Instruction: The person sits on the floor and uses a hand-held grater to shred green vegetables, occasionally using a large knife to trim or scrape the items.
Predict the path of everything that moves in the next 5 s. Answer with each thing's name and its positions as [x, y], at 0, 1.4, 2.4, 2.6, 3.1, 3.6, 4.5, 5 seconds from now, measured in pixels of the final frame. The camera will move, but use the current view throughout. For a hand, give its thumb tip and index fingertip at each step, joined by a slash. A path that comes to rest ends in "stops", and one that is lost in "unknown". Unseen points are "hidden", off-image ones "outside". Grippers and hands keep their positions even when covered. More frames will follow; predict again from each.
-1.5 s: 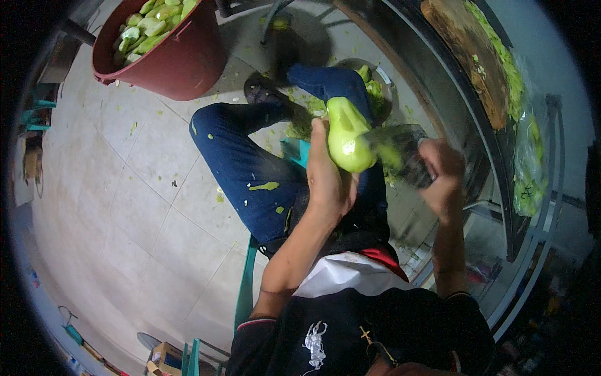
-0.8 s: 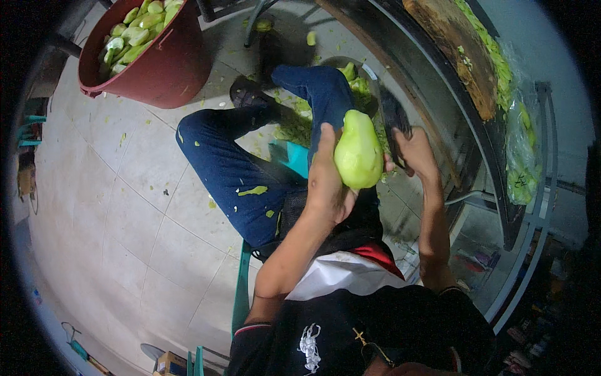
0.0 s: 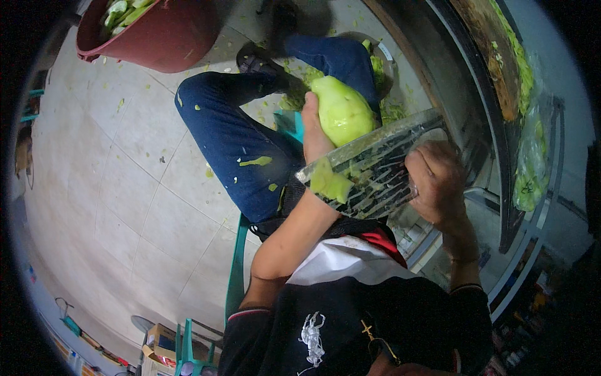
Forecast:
pale green chayote: [344, 114] [394, 138] [391, 153] [396, 155] [401, 164] [391, 157] [390, 141] [389, 134]
wide ribbed metal cleaver: [373, 167] [401, 180] [405, 157] [425, 155] [411, 141] [407, 166] [391, 198] [398, 185]
left hand: [306, 91]/[343, 93] [374, 110]/[397, 122] [373, 122]/[395, 128] [378, 125]/[401, 133] [385, 129]/[404, 137] [374, 128]/[391, 135] [368, 109]/[395, 129] [366, 111]/[393, 125]
right hand: [408, 173]/[412, 166] [416, 188]/[433, 185] [417, 174]/[428, 162] [428, 176]/[437, 164] [419, 168]/[426, 156] [420, 175]/[434, 172] [413, 205]/[424, 202] [424, 192]/[432, 190]

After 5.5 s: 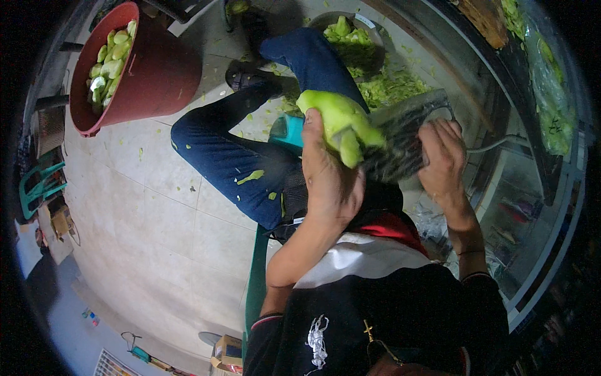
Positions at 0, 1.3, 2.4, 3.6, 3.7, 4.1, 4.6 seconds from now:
pale green chayote: [335, 120] [360, 134] [370, 141] [375, 126] [375, 125] [380, 148] [366, 127]
wide ribbed metal cleaver: [396, 138] [409, 104] [412, 129] [407, 160] [405, 162] [406, 130] [395, 167]
left hand: [308, 117]/[335, 104] [321, 121]/[347, 110] [342, 128]/[364, 117] [355, 141]/[370, 123] [359, 143]/[373, 123] [359, 144]/[369, 119] [331, 148]/[358, 123]
right hand: [420, 143]/[424, 136] [430, 135]/[434, 122] [430, 146]/[440, 136] [434, 166]/[452, 158] [431, 170]/[449, 159] [428, 143]/[436, 132] [423, 171]/[438, 163]

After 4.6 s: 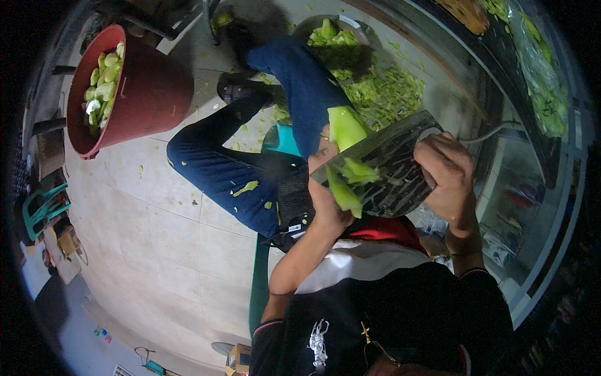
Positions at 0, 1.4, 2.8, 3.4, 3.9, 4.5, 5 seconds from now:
pale green chayote: [348, 132] [350, 144] [348, 154] [354, 158] [345, 142] [328, 142] [322, 140]
wide ribbed metal cleaver: [381, 169] [389, 184] [399, 156] [388, 109] [365, 193] [360, 195] [366, 176]
left hand: [315, 156]/[340, 129] [324, 156]/[338, 123] [323, 160]/[336, 124] [328, 167]/[342, 123] [310, 139]/[349, 129] [278, 124]/[333, 121] [279, 131]/[319, 122]
right hand: [411, 170]/[425, 161] [416, 182]/[434, 174] [413, 164]/[423, 150] [405, 135]/[407, 115] [389, 202]/[411, 186] [387, 198]/[404, 188] [396, 166]/[405, 157]

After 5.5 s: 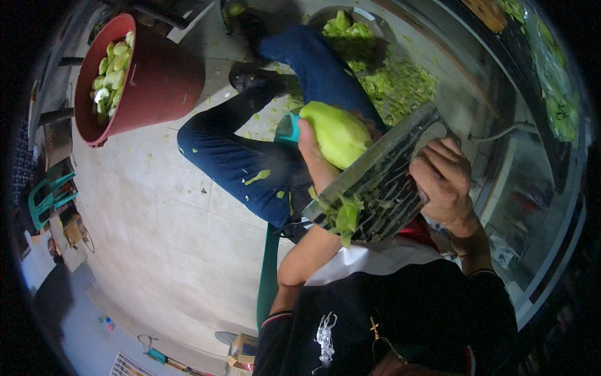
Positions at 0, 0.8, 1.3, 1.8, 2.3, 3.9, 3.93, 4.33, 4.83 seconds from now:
pale green chayote: [338, 134] [339, 144] [338, 122] [337, 127] [341, 132] [343, 117] [344, 116] [353, 139] [334, 125]
wide ribbed metal cleaver: [377, 180] [394, 121] [375, 161] [374, 172] [374, 184] [378, 146] [380, 146] [405, 118] [374, 180]
left hand: [292, 120]/[343, 112] [290, 131]/[332, 112] [295, 121]/[341, 103] [297, 130]/[334, 105] [293, 134]/[328, 113] [319, 153]/[346, 127] [318, 150]/[346, 122] [303, 124]/[353, 106] [289, 117]/[341, 105]
right hand: [408, 181]/[421, 171] [411, 140]/[424, 132] [405, 164]/[420, 158] [406, 172]/[420, 166] [408, 183]/[423, 171] [410, 150]/[425, 141] [412, 149]/[425, 140] [427, 138]/[435, 137] [406, 178]/[416, 175]

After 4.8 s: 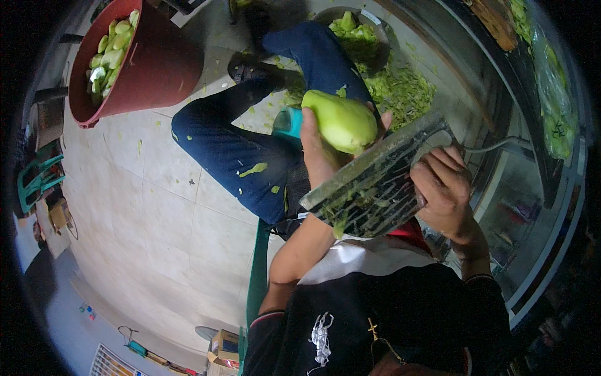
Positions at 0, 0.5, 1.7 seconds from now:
pale green chayote: [342, 122] [344, 125] [355, 130]

